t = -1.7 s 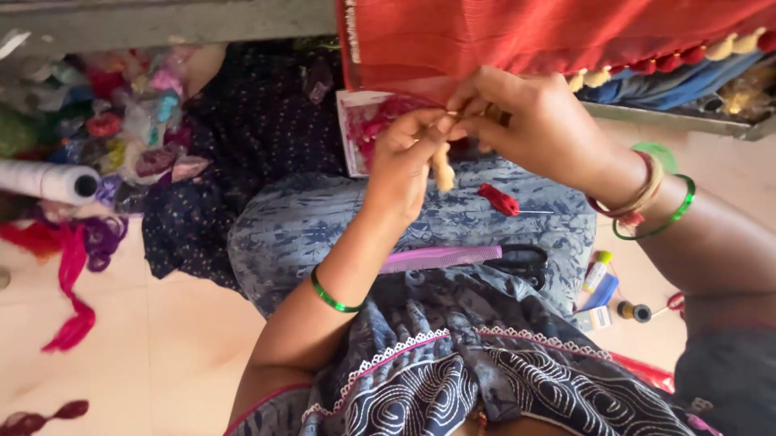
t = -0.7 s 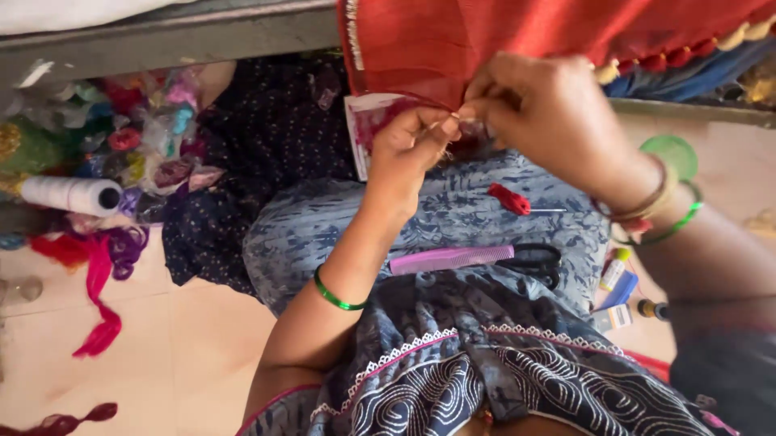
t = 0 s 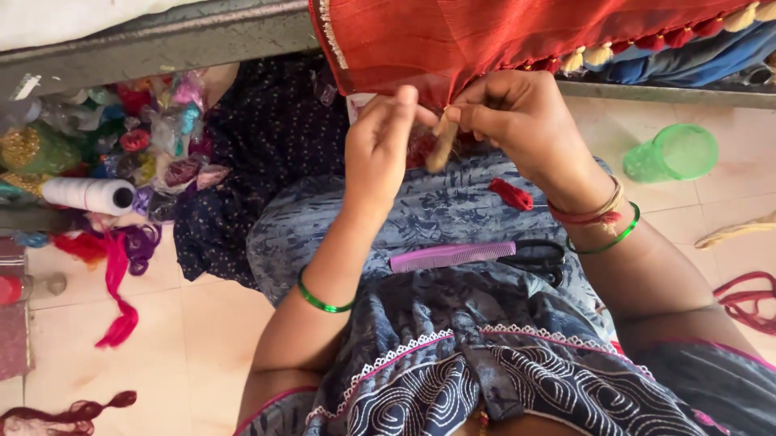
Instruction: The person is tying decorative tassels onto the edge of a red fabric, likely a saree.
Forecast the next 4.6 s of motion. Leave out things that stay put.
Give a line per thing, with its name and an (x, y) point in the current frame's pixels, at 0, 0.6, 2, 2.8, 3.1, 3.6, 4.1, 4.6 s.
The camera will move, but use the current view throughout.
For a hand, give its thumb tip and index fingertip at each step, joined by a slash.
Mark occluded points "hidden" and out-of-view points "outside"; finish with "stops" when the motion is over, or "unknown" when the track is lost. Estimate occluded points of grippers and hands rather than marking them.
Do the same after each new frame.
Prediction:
red saree with tassels: (503, 34) (496, 35) (498, 36) (493, 39) (496, 42) (497, 41) (489, 45) (487, 37)
cream thread bundle with needle: (441, 145) (435, 141) (441, 156) (447, 154) (449, 154) (444, 146) (448, 166) (447, 156)
thin gold thread: (441, 114) (425, 112) hidden (435, 113) (431, 121) (445, 123) (439, 125) (459, 108)
left hand: (400, 93)/(418, 113) (406, 116)/(399, 115) (427, 132)/(427, 128) (463, 157)/(457, 148) (434, 139)/(450, 121) (427, 134)/(429, 124) (416, 115)/(410, 121) (448, 130)/(447, 120)
right hand: (453, 111)/(452, 115) (453, 116)/(454, 116) (459, 136)/(446, 118) (468, 133)/(472, 125) (474, 139)/(472, 134) (470, 125)/(471, 116) (484, 139)/(453, 129) (475, 139)/(473, 128)

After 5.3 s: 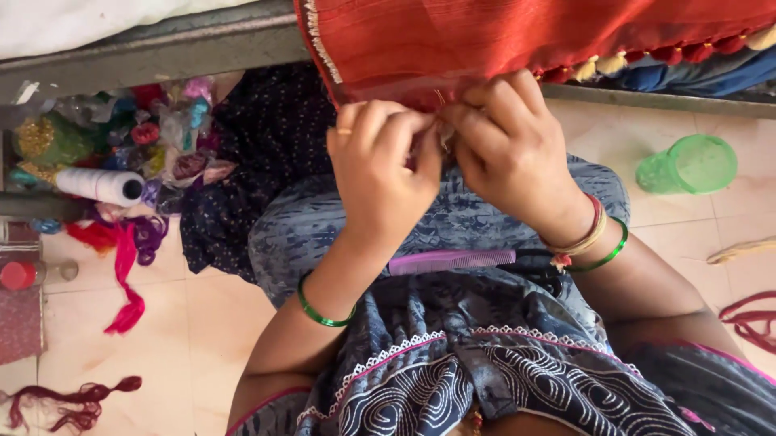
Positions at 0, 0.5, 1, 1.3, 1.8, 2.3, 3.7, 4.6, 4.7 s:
red saree with tassels: (491, 36) (498, 39) (479, 42) (401, 63) stops
cream thread bundle with needle: (446, 140) (451, 180) (450, 154) (424, 112) (387, 116) (370, 105) (384, 140) (384, 145) (376, 164)
black-handled scissors: (529, 263) (529, 263) (529, 263) (529, 263) (531, 282) (571, 253) (521, 110) (488, 125) (471, 146)
thin gold thread: (441, 99) (440, 115) (439, 129) (427, 121) (389, 98) (382, 100) hidden hidden hidden
left hand: (440, 122)/(429, 123) (457, 145)/(454, 141) (409, 115)/(402, 122) (426, 140)/(424, 136) (386, 116)/(382, 115) (377, 110)/(369, 115) (409, 92)/(423, 89) (412, 103)/(421, 98) (404, 124)/(415, 126)
right hand: (463, 128)/(444, 113) (475, 142)/(472, 133) (477, 125)/(485, 117) (446, 157)/(436, 157) (553, 322)/(535, 287) (590, 300)/(587, 290) (545, 172)/(594, 117) (527, 171)/(566, 135) (522, 192)/(548, 160)

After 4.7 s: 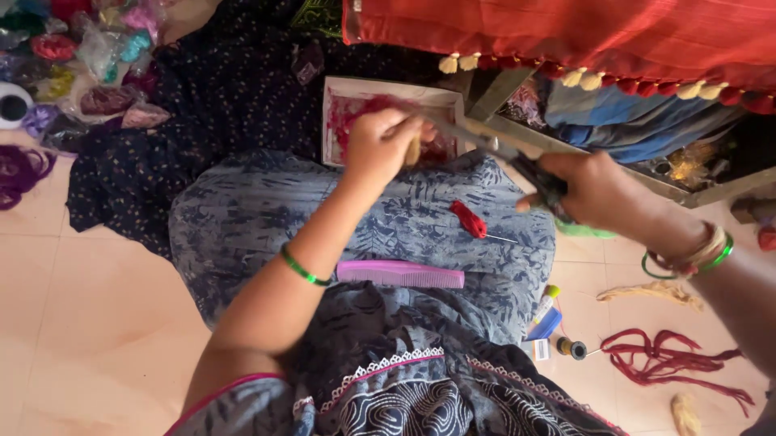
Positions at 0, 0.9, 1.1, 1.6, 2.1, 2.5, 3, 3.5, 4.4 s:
cream thread bundle with needle: (413, 148) (331, 213) (373, 164) (605, 219) (532, 245) stops
red thread bundle with needle: (468, 219) (468, 219) (468, 219) (482, 208) (499, 194) (514, 182) (480, 193) (402, 170) (464, 154)
black-handled scissors: (509, 155) (456, 280) stops
pink plastic comb: (400, 274) (400, 274) (400, 274) (400, 274) (400, 274) (400, 274) (400, 274) (396, 264) (577, 236)
left hand: (419, 121)/(427, 126) (295, 209)/(310, 214) (334, 164)/(341, 156) (493, 236)/(495, 225) (477, 194)/(474, 186) (463, 205)/(450, 199) (447, 207)/(442, 204) (401, 165)/(405, 162) (460, 152)/(461, 146)
right hand: (523, 209)/(542, 188) (363, 190)/(349, 185) (428, 150)/(412, 136) (639, 206)/(638, 201) (493, 194)/(495, 184) (584, 158)/(578, 164) (536, 177)/(540, 178) (423, 249)/(424, 245) (603, 274)/(607, 271)

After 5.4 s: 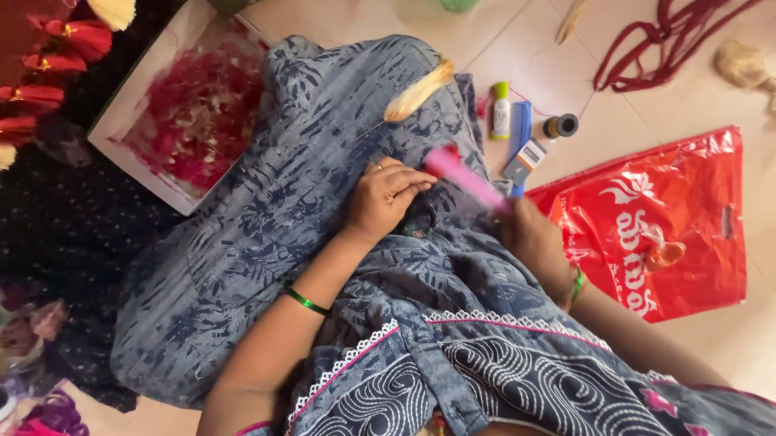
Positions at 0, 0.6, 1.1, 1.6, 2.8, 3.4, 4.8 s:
red saree with tassels: (30, 48) (30, 48) (30, 48) hidden (23, 114) (21, 161) outside
red thread bundle with needle: (441, 160) (318, 214) (187, 255) (122, 298) (131, 291) hidden (117, 315)
pink plastic comb: (470, 182) (381, 203) stops
left hand: (426, 187)/(429, 180) (294, 215)/(291, 206) (164, 262)/(157, 262) (103, 305)/(98, 306) (51, 277)/(80, 265) (58, 354)/(60, 338) (38, 299)/(77, 278)
right hand: (504, 214)/(506, 207) (421, 129)/(400, 115) (502, 32)/(504, 26) unknown

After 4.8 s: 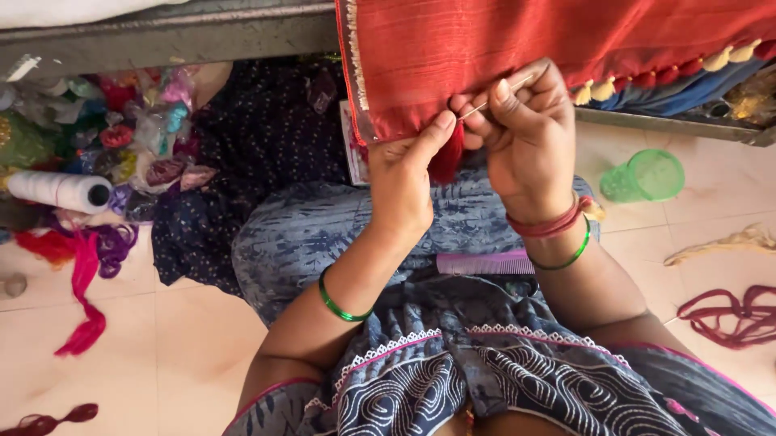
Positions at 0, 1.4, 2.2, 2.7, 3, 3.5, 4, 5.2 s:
red saree with tassels: (515, 46) (489, 57) (469, 63) (465, 63) (490, 58) (497, 59) (477, 55) (479, 58)
red thread bundle with needle: (447, 155) (442, 147) (444, 149) (439, 138) (448, 127) (440, 134) hidden hidden
pink plastic comb: (495, 263) (495, 263) (495, 263) (512, 268) (505, 246) (543, 153) (528, 123) (448, 259)
left hand: (444, 117)/(462, 123) (437, 139)/(456, 144) (445, 129)/(448, 124) (439, 113)/(445, 97) (454, 107)/(460, 101) (448, 113)/(457, 117) (447, 109)/(447, 105) (459, 129)/(460, 141)
right hand: (497, 84)/(511, 83) (461, 226)/(471, 188) (458, 169)/(443, 183) (493, 273)/(490, 247) (512, 256)/(501, 241) (518, 159)/(490, 156) (522, 139)/(489, 115) (457, 150)/(463, 135)

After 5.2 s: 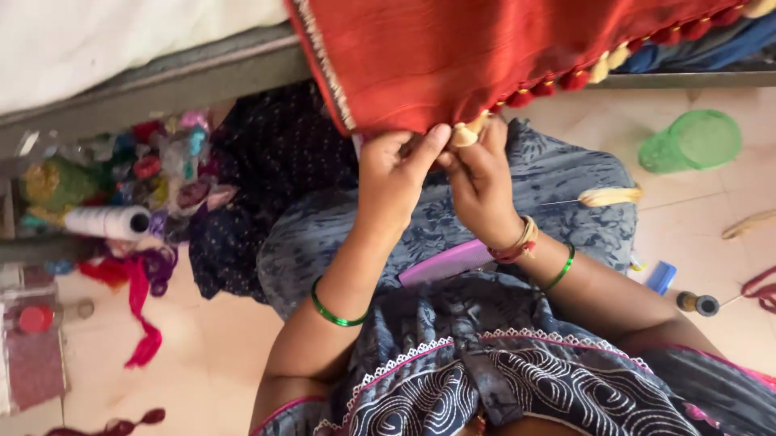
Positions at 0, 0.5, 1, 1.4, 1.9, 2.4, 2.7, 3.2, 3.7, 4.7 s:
red saree with tassels: (467, 51) (495, 50) (473, 29) (462, 22) (471, 20) (475, 18) (484, 23) (490, 43) (492, 45) (495, 48)
red thread bundle with needle: hidden hidden (437, 166) (419, 167) (422, 160) (422, 159) (441, 157) (419, 136) hidden hidden
left hand: (443, 133)/(447, 144) (449, 151)/(432, 139) (426, 151)/(435, 153) (412, 151)/(416, 148) (414, 148)/(418, 142) (416, 146)/(416, 143) (427, 144)/(434, 147) (392, 122)/(405, 117) (416, 139)/(428, 140) (420, 135)/(436, 137)
right hand: (446, 154)/(450, 139) (456, 131)/(449, 147) (473, 154)/(466, 145) outside outside outside (443, 193)/(441, 184) outside (427, 201)/(413, 179) (462, 171)/(458, 166)

